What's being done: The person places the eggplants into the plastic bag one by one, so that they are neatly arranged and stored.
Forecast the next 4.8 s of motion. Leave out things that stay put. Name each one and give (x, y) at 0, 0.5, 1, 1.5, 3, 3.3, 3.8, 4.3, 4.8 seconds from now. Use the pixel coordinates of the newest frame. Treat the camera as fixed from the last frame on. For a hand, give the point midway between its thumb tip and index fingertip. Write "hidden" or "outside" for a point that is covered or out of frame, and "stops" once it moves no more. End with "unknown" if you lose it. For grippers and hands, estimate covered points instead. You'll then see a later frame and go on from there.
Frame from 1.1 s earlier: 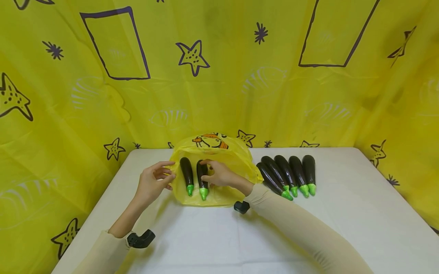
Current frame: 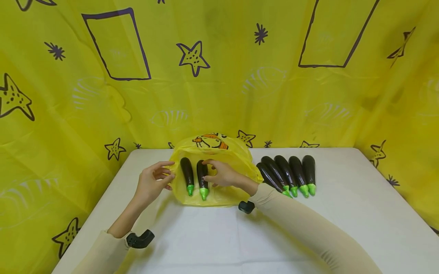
right hand: (206, 171) (207, 171) (209, 170) (209, 170) (212, 169) (214, 170) (217, 175) (219, 176) (221, 177)

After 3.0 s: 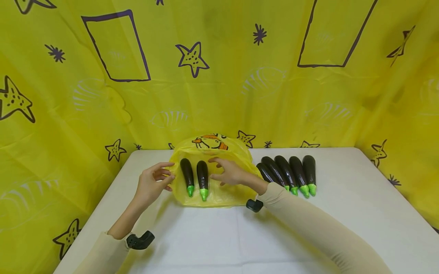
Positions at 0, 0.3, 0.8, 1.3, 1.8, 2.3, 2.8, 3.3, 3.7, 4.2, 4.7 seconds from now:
right hand: (212, 169) (214, 171) (216, 176) (219, 177) (220, 177) (221, 178) (220, 178) (221, 178) (230, 176) (256, 164) (287, 152)

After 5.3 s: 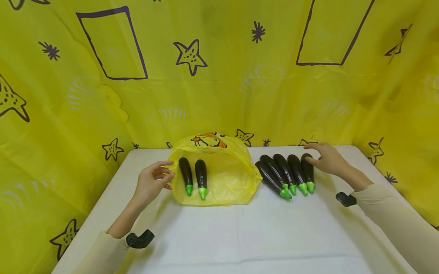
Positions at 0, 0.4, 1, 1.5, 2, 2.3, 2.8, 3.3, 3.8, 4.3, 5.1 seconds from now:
right hand: (308, 154) (308, 161) (308, 164) stops

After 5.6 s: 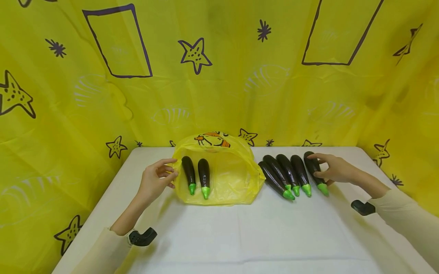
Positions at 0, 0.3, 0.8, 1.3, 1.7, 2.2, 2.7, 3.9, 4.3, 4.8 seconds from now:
dark purple eggplant with green stem: (315, 172) (316, 171) (315, 168) (314, 172) (315, 174) (315, 176) (316, 177) (304, 179) (297, 182) (297, 184)
right hand: (314, 167) (316, 165) (317, 163) (317, 167) (317, 169) (318, 171) (318, 171) (306, 174) (299, 178) (298, 179)

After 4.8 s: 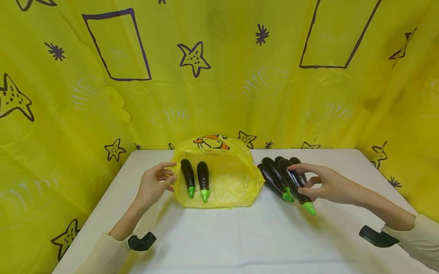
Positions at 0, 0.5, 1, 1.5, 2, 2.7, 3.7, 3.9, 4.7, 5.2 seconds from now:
dark purple eggplant with green stem: (296, 186) (294, 186) (280, 190) (263, 193) (249, 191) (233, 187) (220, 179) (218, 177) (214, 177) (210, 178)
right hand: (297, 181) (295, 182) (281, 188) (264, 191) (250, 189) (235, 185) (221, 174) (219, 173) (214, 172) (211, 172)

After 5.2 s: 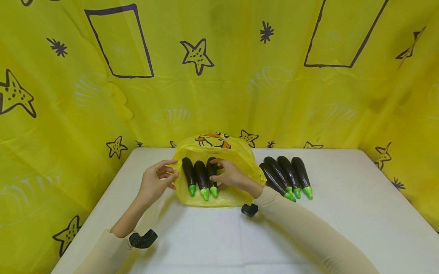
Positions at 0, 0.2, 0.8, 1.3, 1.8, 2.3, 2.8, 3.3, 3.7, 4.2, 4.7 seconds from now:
right hand: (213, 171) (213, 171) (213, 171) (213, 170) (216, 174) (217, 181) (219, 181) (223, 183) (229, 180) (249, 169) (271, 157)

